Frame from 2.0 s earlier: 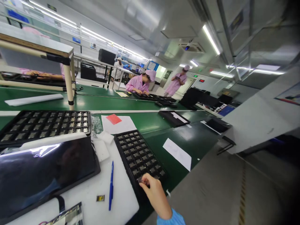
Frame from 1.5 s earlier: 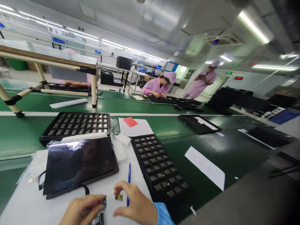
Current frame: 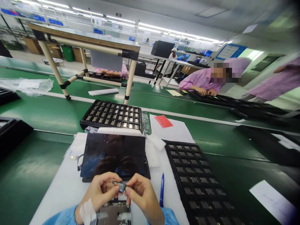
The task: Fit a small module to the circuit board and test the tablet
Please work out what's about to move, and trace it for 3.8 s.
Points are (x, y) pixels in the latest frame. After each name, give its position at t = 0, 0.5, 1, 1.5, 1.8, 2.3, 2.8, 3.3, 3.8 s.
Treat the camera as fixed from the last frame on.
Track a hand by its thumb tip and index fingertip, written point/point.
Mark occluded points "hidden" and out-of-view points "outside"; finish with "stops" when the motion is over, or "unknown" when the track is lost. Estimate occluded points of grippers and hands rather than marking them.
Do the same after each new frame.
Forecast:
small circuit module with metal card slot: (120, 186) (120, 188) (121, 190) (120, 185) (121, 187) (121, 188) (121, 199) (126, 186) (135, 208)
left hand: (122, 187)/(120, 183) (124, 189)/(122, 185) (126, 190)/(125, 188) (122, 185)/(121, 181) (123, 189)/(122, 185) (123, 188)/(122, 185) (124, 200)/(122, 197) (116, 194)/(117, 188) outside
right hand: (125, 188)/(128, 188) (125, 193)/(130, 193) (123, 191)/(127, 193) (125, 186)/(126, 190) (126, 187)/(127, 193) (124, 192)/(125, 194) (125, 206)/(123, 195) (130, 189)/(127, 187) (136, 211)/(136, 201)

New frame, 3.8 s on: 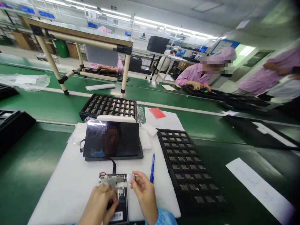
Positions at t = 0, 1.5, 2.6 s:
left hand: (113, 199)/(114, 203) (119, 186)/(124, 180) (118, 186)/(124, 181)

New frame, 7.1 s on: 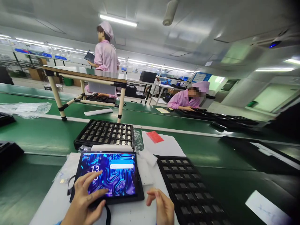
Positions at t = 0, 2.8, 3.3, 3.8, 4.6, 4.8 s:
right hand: (157, 192)/(147, 196) (166, 182)/(155, 185) stops

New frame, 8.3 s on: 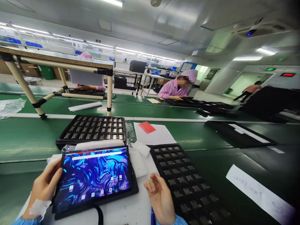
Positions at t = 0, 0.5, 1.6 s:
left hand: (61, 168)/(63, 159) (61, 168)/(62, 159) (93, 188)/(96, 173)

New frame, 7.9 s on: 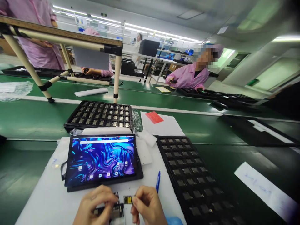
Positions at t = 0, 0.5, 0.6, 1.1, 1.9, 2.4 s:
small circuit module with metal card slot: (116, 198) (119, 202) (118, 202) (121, 209) (120, 209) (122, 212)
small black card tray with yellow card: (128, 200) (124, 203) (123, 202) (124, 208) (124, 209) (126, 211)
left hand: (111, 197)/(118, 204) (115, 200)/(118, 210) (115, 201)/(119, 210) (115, 208)/(119, 216) (119, 207)/(120, 221) (121, 207)/(122, 224)
right hand: (132, 197)/(134, 206) (124, 201)/(129, 211) (124, 203)/(126, 209) (122, 212)/(125, 218) (119, 212)/(128, 214) (125, 212)/(130, 212)

